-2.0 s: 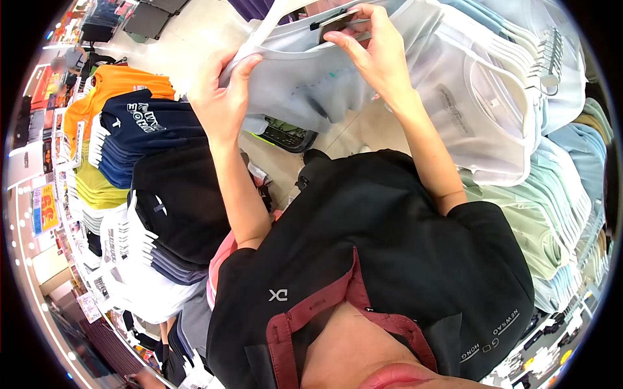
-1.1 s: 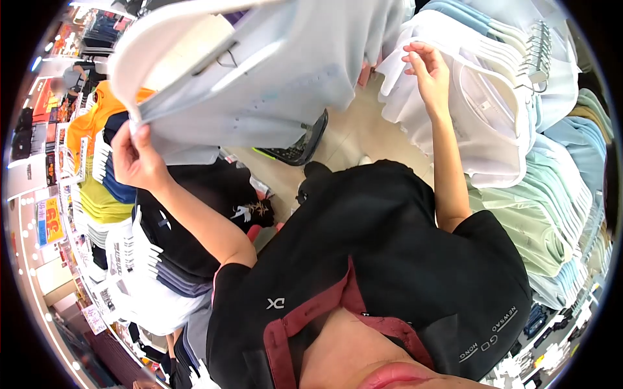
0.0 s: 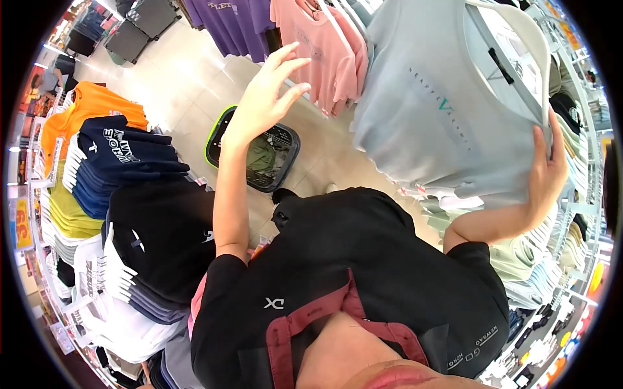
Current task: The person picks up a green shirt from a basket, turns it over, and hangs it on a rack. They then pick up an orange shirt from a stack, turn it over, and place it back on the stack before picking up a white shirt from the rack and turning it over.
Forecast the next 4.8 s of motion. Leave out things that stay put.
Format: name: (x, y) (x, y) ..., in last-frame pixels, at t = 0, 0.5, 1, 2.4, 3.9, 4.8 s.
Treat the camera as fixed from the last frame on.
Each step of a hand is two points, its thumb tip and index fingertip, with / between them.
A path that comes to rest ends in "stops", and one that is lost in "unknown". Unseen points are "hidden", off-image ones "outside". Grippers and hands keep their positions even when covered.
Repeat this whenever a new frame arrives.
light grey-blue T-shirt on a white hanger: (443, 112) (407, 83) (374, 47) hidden hidden hidden
black shopping basket with green handles: (261, 152) (261, 152) (261, 152) (261, 152) (222, 124) (217, 90)
left hand: (307, 87)/(310, 61) (278, 122)/(276, 102) (276, 145)/(273, 128) (211, 158)/(212, 155) (227, 136)/(223, 137) (234, 107)/(230, 120)
right hand: (541, 125)/(549, 109) (459, 47)/(463, 35) outside (255, 74)/(249, 66) (315, 131)/(317, 130) (318, 117)/(320, 120)

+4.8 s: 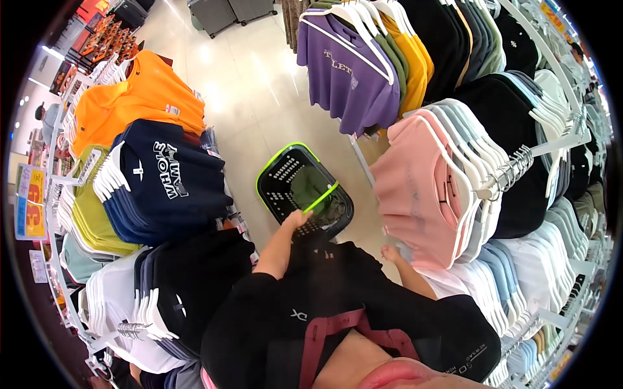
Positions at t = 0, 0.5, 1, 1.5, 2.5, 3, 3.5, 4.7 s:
black shopping basket with green handles: (305, 193) (300, 173) (282, 145) (276, 142) (277, 144) (277, 143) (279, 152) (279, 152)
olive green printed T-shirt: (309, 187) (309, 187) (309, 187) (309, 187) (309, 187) (309, 187) (309, 187) (283, 153)
left hand: (313, 212)/(303, 217) (305, 176)/(298, 183) (281, 148)/(275, 155) (273, 137)/(274, 139) (269, 140)/(269, 139) (268, 145)/(270, 147) (261, 174)/(265, 175) (234, 176)/(234, 172)
right hand: (381, 249)/(381, 252) (374, 241)/(373, 242) (326, 180)/(329, 182) (331, 168)/(335, 168) (328, 162)/(331, 164) (319, 163)/(322, 164) (310, 167)/(312, 169) (281, 156)/(283, 156)

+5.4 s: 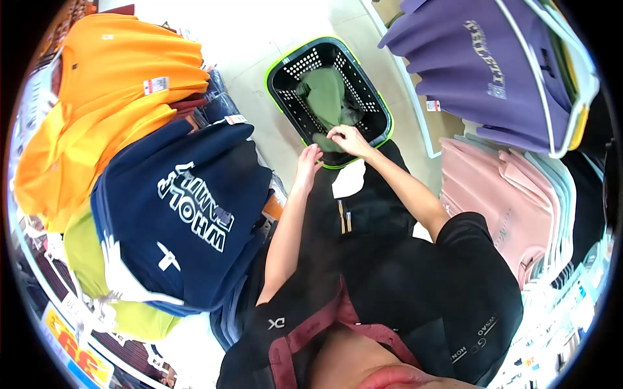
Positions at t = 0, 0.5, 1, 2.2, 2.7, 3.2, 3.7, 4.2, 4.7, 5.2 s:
olive green printed T-shirt: (324, 102) (394, 199) (413, 261) (494, 291) (521, 264) (464, 241) (446, 247) (440, 274) (467, 288) (457, 252)
left hand: (313, 146)/(317, 143) (364, 190)/(368, 180) (420, 323)/(427, 296) (400, 253)/(397, 216) (484, 256)/(482, 246) (375, 285)/(362, 273) (463, 360)/(481, 361) (507, 372)/(535, 364) unknown
right hand: (334, 138)/(330, 135) (383, 250)/(366, 243) (446, 240)/(456, 208) unknown

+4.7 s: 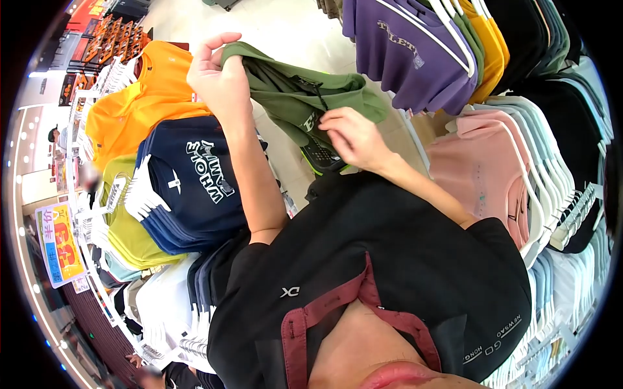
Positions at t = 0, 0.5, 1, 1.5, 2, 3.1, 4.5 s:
olive green printed T-shirt: (302, 102) (300, 94) (277, 111) (296, 117) (311, 109) (303, 117) (327, 98)
left hand: (235, 51)/(235, 33) (248, 47)/(247, 33) (212, 61)/(210, 49) (248, 64)/(253, 51) (278, 72)/(285, 60) (270, 75)/(274, 62) (316, 39)/(326, 29)
right hand: (335, 134)/(327, 128) (314, 103)/(329, 75) (332, 102)/(324, 115) (353, 66)/(340, 73) (319, 58)/(342, 52) (325, 105)/(327, 101) (354, 78)/(356, 73)

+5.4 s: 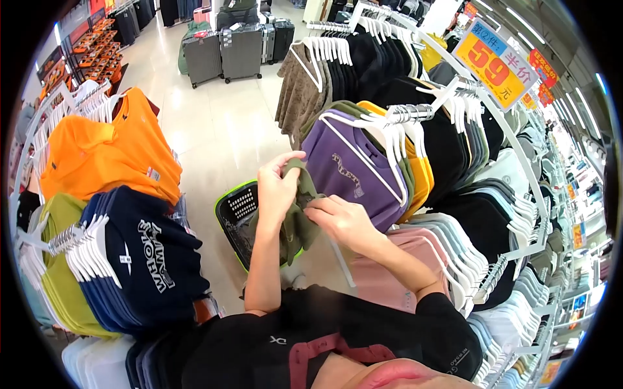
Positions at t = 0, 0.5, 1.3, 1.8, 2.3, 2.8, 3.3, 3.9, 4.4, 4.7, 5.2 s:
olive green printed T-shirt: (295, 214) (257, 186) (249, 180) (251, 183) (246, 177) (230, 162) (229, 169) (247, 171) (242, 184) (269, 185) (290, 187)
white plastic hanger with crossbar: (375, 148) (375, 148) (392, 150) (377, 167) (340, 164) (319, 171) (327, 168) (300, 139) (272, 119) (284, 112) (338, 128)
left hand: (297, 167)/(305, 156) (254, 143)/(259, 130) (242, 132)/(249, 121) (248, 126)/(252, 113) (250, 132)/(252, 119) (279, 136)/(293, 122) (284, 130)/(282, 126) (232, 89)/(232, 84) (226, 87)/(226, 82) (250, 84)/(251, 78) (318, 105)/(316, 99)
right hand: (317, 217)/(313, 209) (311, 184)/(303, 171) (423, 182)/(424, 182) (422, 211)/(425, 202) (369, 201)/(371, 194) (334, 197)/(336, 191) (334, 196)/(347, 175) (321, 196)/(322, 191) (344, 184)/(336, 178) (354, 157)/(347, 149) (357, 146)/(347, 132)

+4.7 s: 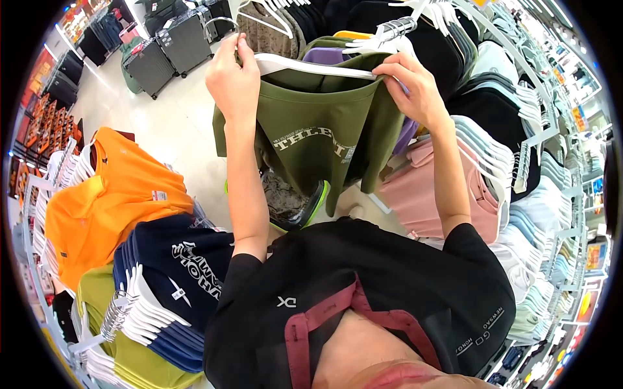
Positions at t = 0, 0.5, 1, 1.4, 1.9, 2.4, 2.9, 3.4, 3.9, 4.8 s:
olive green printed T-shirt: (311, 136) (334, 129) (334, 132) (368, 125) (369, 116) (371, 133) (371, 130) (392, 132) (411, 139) (430, 139)
white plastic hanger with crossbar: (273, 66) (339, 61) (353, 54) (405, 29) (420, 21) (405, 50) (410, 59) (448, 78) (466, 81) (474, 90)
left hand: (243, 40)/(240, 35) (339, 33)/(333, 28) (344, 28)/(337, 26) (341, 39)/(335, 28) (357, 29)/(346, 19) (364, 58)/(358, 50) (371, 58)/(366, 48) (383, 63)/(375, 51) (407, 68)/(402, 53) (425, 79)/(419, 68)
right hand: (388, 78)/(379, 72) (382, 67)/(371, 55) (411, 79)/(414, 56) (470, 67)/(478, 47) (461, 75)/(464, 54) (442, 86)/(443, 76) (449, 108)/(452, 103) (481, 133)/(483, 129) (498, 138)/(500, 139) (503, 152)/(506, 150)

